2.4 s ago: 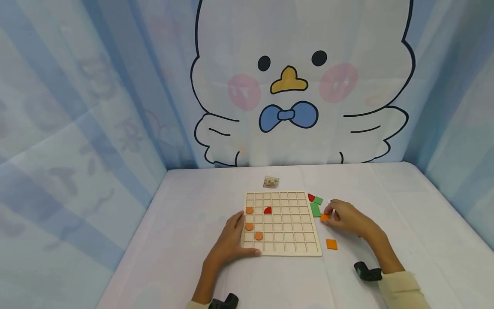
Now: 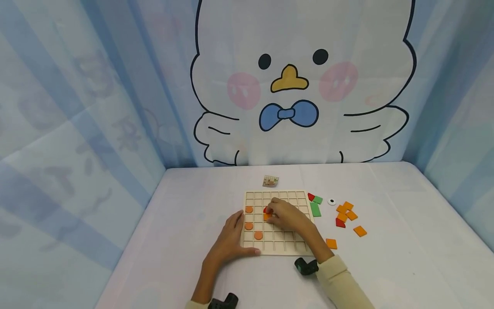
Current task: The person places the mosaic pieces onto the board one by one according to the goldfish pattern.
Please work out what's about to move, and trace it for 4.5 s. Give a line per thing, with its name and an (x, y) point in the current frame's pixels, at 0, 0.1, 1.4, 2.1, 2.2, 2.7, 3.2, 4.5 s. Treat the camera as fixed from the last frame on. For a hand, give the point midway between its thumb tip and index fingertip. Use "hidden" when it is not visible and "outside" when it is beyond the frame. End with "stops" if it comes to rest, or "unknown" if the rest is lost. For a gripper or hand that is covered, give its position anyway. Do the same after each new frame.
right hand: (268, 217) (267, 217) (269, 217) (289, 212) (294, 211) (317, 209) (334, 211) (334, 205)

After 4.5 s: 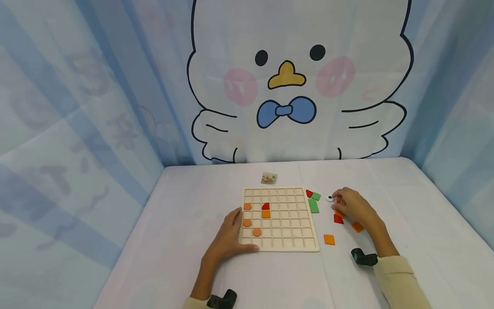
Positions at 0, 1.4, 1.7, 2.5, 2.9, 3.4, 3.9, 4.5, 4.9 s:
round white eye tile: (330, 198) (325, 199) (322, 200) (297, 209) (286, 215) (272, 222) (266, 222) stops
right hand: (332, 202) (325, 200) (321, 201) (298, 210) (286, 215) (272, 222) (266, 222) stops

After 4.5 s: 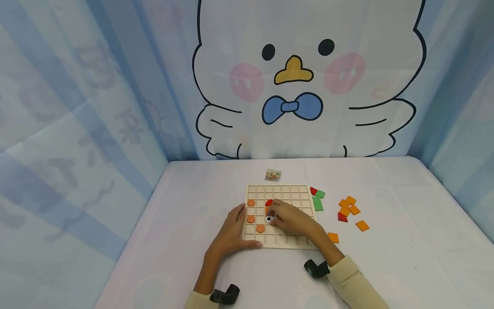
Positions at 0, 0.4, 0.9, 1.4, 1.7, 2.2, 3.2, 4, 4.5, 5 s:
red quarter-circle tile: (343, 217) (343, 217) (343, 217) (343, 217) (343, 217) (342, 217) (341, 216) (335, 218) (330, 222) (328, 221)
right hand: (269, 219) (270, 219) (270, 219) (275, 215) (286, 212) (309, 207) (341, 217) (333, 218) (332, 222) (328, 222)

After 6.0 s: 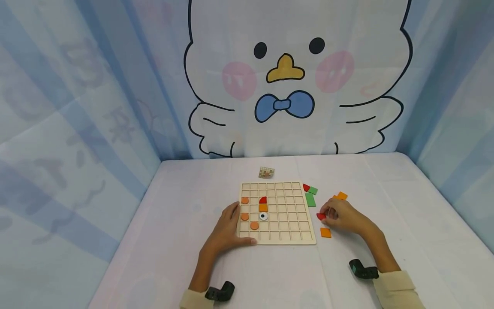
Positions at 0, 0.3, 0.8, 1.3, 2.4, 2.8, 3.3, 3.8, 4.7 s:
red quarter-circle tile: (321, 216) (319, 214) (308, 211) (292, 213) (268, 223) (265, 224) stops
right hand: (322, 217) (320, 214) (309, 212) (292, 213) (269, 223) (266, 225) (266, 225) (266, 225) (277, 222)

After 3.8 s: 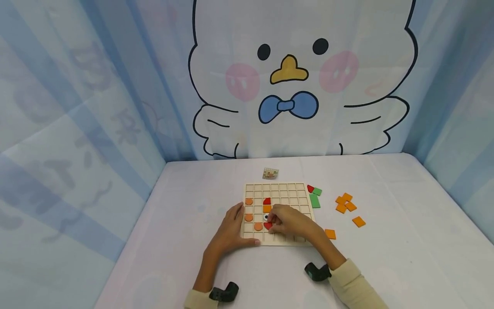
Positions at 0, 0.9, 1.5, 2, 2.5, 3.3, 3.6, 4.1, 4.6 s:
orange square tile: hidden (341, 209) hidden hidden (341, 208) (339, 209) (339, 209) (335, 208) (318, 205)
right hand: (270, 226) (282, 223) (305, 214) (323, 211) (335, 210) (338, 211) (339, 211) (335, 209) (318, 207)

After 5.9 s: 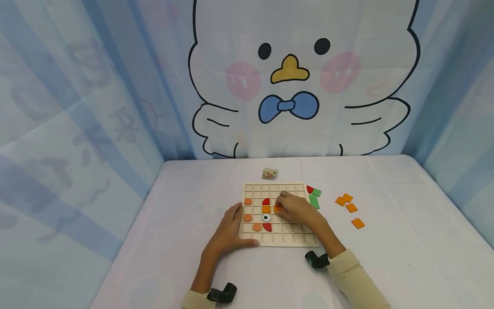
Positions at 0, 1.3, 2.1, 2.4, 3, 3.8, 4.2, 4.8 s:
right hand: (278, 210) (275, 210) (280, 208) (291, 206) (319, 208) (339, 205) stops

